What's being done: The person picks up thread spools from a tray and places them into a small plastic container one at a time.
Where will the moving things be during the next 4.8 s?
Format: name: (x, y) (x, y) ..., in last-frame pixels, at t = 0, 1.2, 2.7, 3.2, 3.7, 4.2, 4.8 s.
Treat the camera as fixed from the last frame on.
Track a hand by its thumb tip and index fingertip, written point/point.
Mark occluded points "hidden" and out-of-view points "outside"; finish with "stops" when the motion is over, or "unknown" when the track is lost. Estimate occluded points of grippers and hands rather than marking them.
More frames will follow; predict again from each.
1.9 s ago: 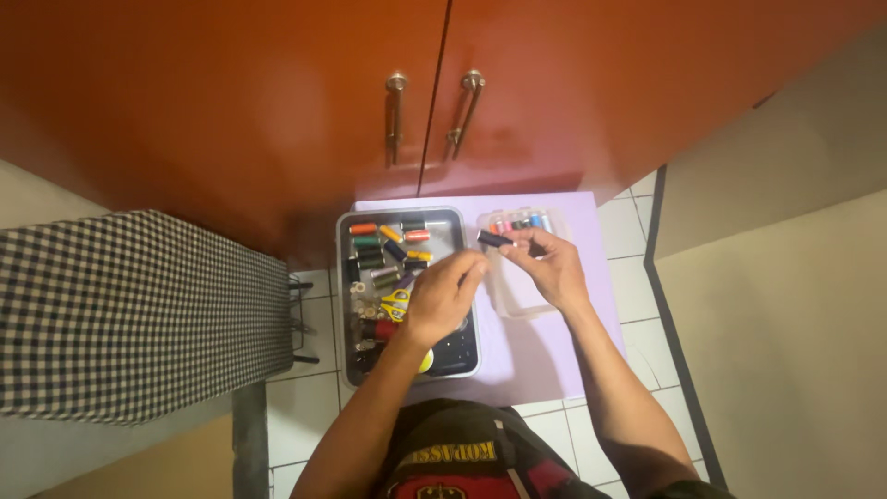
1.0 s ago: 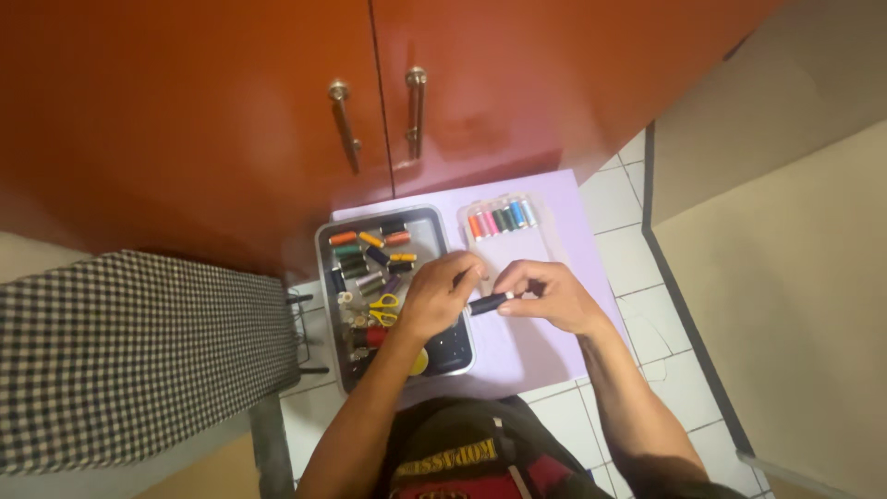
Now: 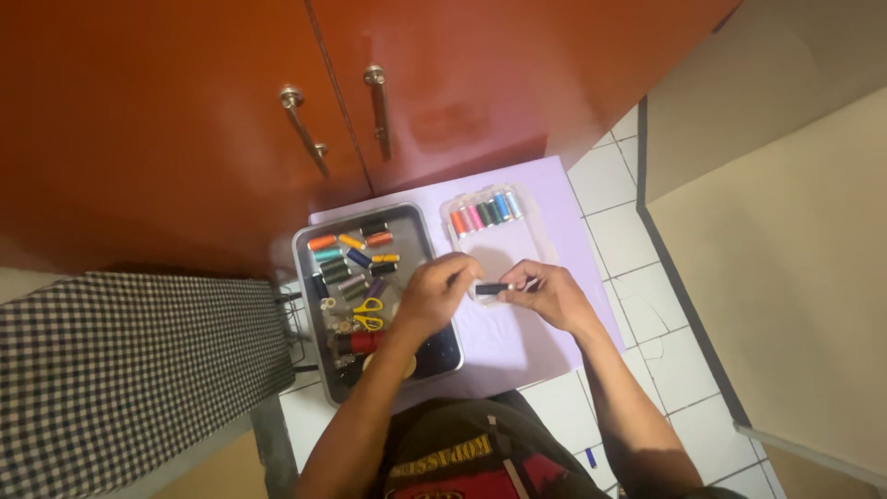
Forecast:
dark navy thread spool: (492, 288) (484, 207) stops
orange thread spool with white label: (380, 238) (380, 238) (504, 222) (482, 216) (466, 212) stops
dark green thread spool: (374, 227) (374, 227) (374, 227) (374, 227) (360, 230) (381, 214) (428, 221)
left hand: (473, 270)/(475, 272) (365, 317)/(370, 313) (426, 295)/(429, 293) (408, 302)/(410, 300) (381, 311)/(381, 307) (361, 309)/(361, 306) (419, 259)/(426, 257)
right hand: (509, 294)/(510, 282) (410, 236)/(408, 228) (502, 235)/(506, 227) (480, 223)/(493, 217) (380, 238)/(374, 222) (392, 227)/(393, 209) (445, 232)/(439, 217)

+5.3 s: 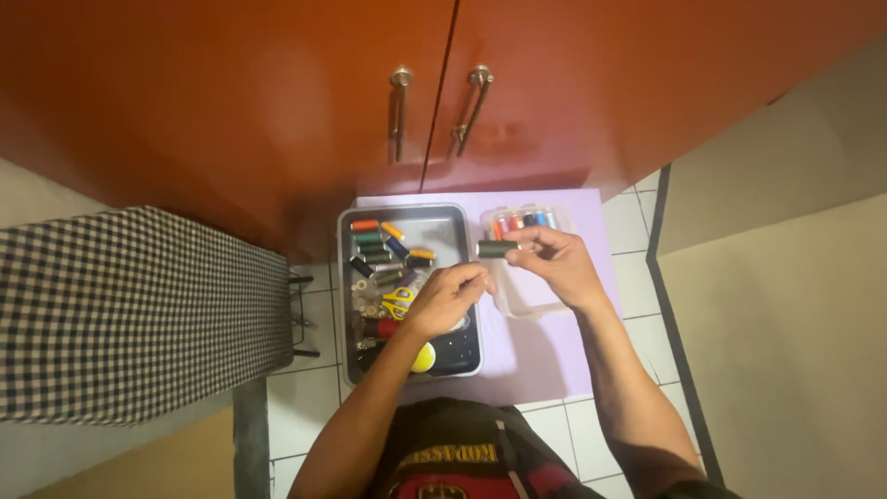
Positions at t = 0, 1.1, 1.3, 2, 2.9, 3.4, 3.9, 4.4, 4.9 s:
dark green thread spool: (498, 249) (509, 322) (519, 278) (511, 239) (503, 232) stops
yellow thread spool: (421, 254) (421, 254) (421, 254) (421, 254) (416, 257) (412, 262) (481, 266) (513, 252) (516, 248)
left hand: (483, 282)/(488, 290) (491, 299)/(492, 309) (501, 307)/(499, 318) (452, 303)/(455, 313) (402, 323)/(408, 334) (408, 317)/(415, 322) (426, 295)/(425, 289) (494, 274)/(500, 277) (496, 288)/(498, 288)
right hand: (510, 264)/(506, 247) (524, 313)/(514, 297) (525, 295)/(521, 279) (516, 250)/(522, 243) (424, 265)/(424, 249) (424, 268)/(422, 258) (492, 271)/(495, 260) (527, 263)/(518, 258) (527, 268)/(525, 253)

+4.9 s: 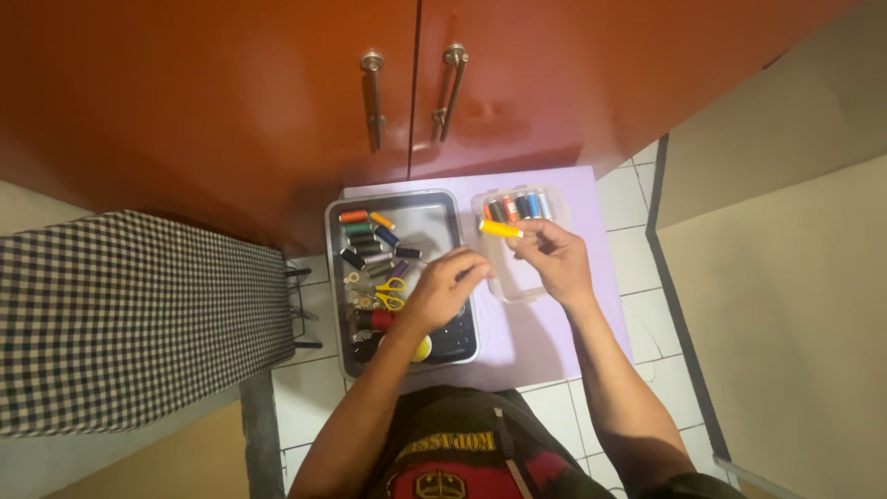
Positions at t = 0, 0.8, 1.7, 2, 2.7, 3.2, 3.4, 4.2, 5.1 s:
yellow thread spool: (500, 229) (501, 293) (505, 296) (504, 294) (519, 273) (517, 209) (514, 208) (511, 200) (511, 200)
golden yellow thread spool: (383, 220) (383, 220) (383, 220) (383, 220) (383, 220) (383, 220) (383, 220) (369, 222) (398, 203)
left hand: (483, 271)/(486, 271) (487, 268)/(487, 270) (492, 267)/(491, 268) (492, 267)/(493, 270) (498, 277)/(497, 279) (432, 292)/(429, 290) (416, 299)/(415, 295) (377, 315)/(373, 312) (378, 288)/(374, 282)
right hand: (515, 248)/(512, 233) (517, 297)/(510, 286) (523, 294)/(515, 283) (522, 294)/(514, 282) (523, 296)/(515, 283) (517, 216)/(527, 217) (512, 217)/(523, 216) (376, 230)/(384, 224) (410, 213)/(407, 210)

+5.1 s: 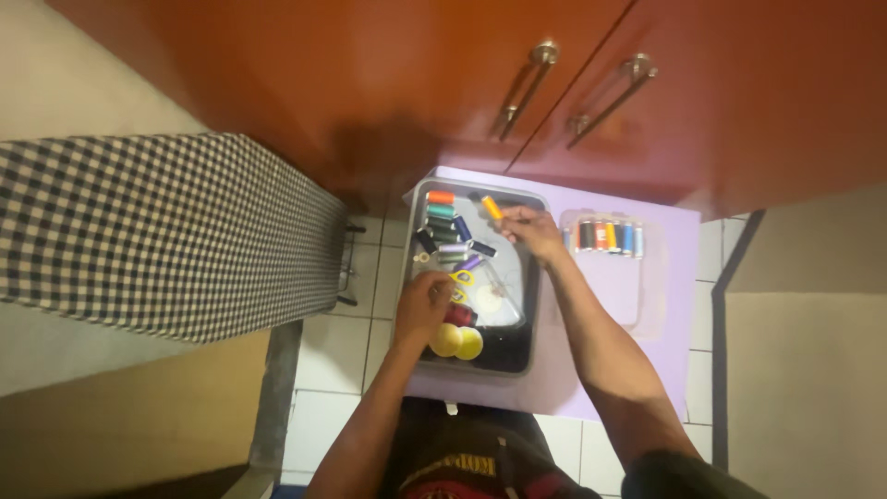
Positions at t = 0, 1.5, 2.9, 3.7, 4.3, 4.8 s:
golden yellow thread spool: (492, 208) (604, 243) (601, 303) (601, 331) (596, 344) (612, 301)
left hand: (450, 286)/(447, 278) (545, 262)/(548, 266) (567, 290)/(569, 289) (574, 310)/(573, 314) (580, 309)/(577, 316) (582, 321)/(580, 326)
right hand: (499, 221)/(496, 216) (620, 248)/(607, 238) (623, 281)/(613, 272) (606, 337)/(598, 325) (615, 335)/(603, 322) (614, 311)/(615, 300)

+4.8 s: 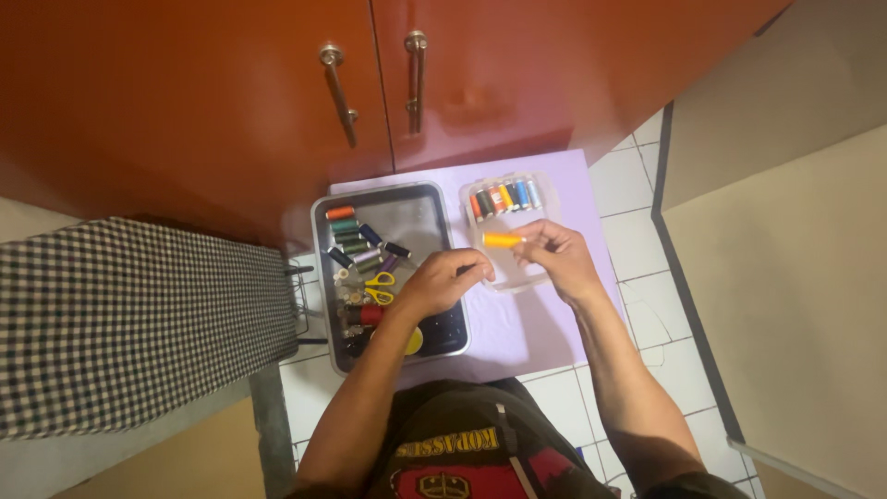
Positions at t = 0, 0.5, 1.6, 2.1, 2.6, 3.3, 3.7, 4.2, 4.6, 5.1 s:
golden yellow thread spool: (503, 240) (514, 229) (537, 187) stops
black thread spool: (396, 249) (396, 249) (396, 249) (397, 247) (435, 235) (502, 225) (471, 250) (416, 233) stops
teal thread spool: (344, 225) (344, 225) (344, 225) (344, 225) (344, 225) (344, 225) (344, 225) (344, 225) (328, 234) (368, 194)
left hand: (486, 269)/(490, 274) (476, 268)/(478, 275) (422, 305)/(421, 308) (397, 314)/(398, 315) (403, 305)/(405, 303) (446, 252)/(440, 228) (396, 278)/(390, 264) (358, 290)/(355, 285) (355, 304)/(349, 298) (356, 279)/(348, 268)
right hand: (518, 248)/(516, 238) (524, 248)/(521, 236) (447, 224)/(446, 215) (406, 255)/(415, 247) (445, 237)/(452, 229) (523, 231)/(520, 220) (485, 254)/(489, 243) (430, 237)/(430, 226) (373, 228)/(349, 219) (422, 202)/(420, 182)

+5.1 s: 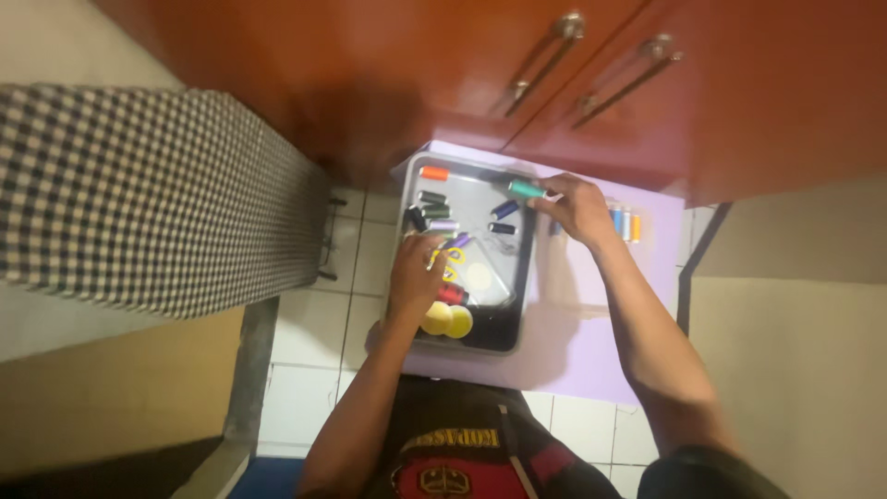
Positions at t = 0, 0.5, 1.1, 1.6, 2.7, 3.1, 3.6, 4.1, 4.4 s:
teal thread spool: (525, 190) (622, 236) (670, 296) (654, 352) (615, 361) (648, 291) (625, 234) (641, 240) (641, 240)
left hand: (444, 255)/(440, 241) (570, 263)/(573, 256) (589, 294)/(584, 294) (594, 307)/(591, 305) (593, 313)/(585, 315) (577, 320)/(572, 324) (507, 312)/(503, 310) (468, 309)/(466, 309) (436, 293)/(435, 290)
right hand: (536, 208)/(541, 187) (601, 247)/(600, 227) (627, 312)/(628, 288) (609, 359)/(603, 332) (589, 365)/(587, 339) (624, 295)/(633, 293) (601, 243)/(618, 241) (538, 247)/(543, 235) (518, 247)/(517, 233)

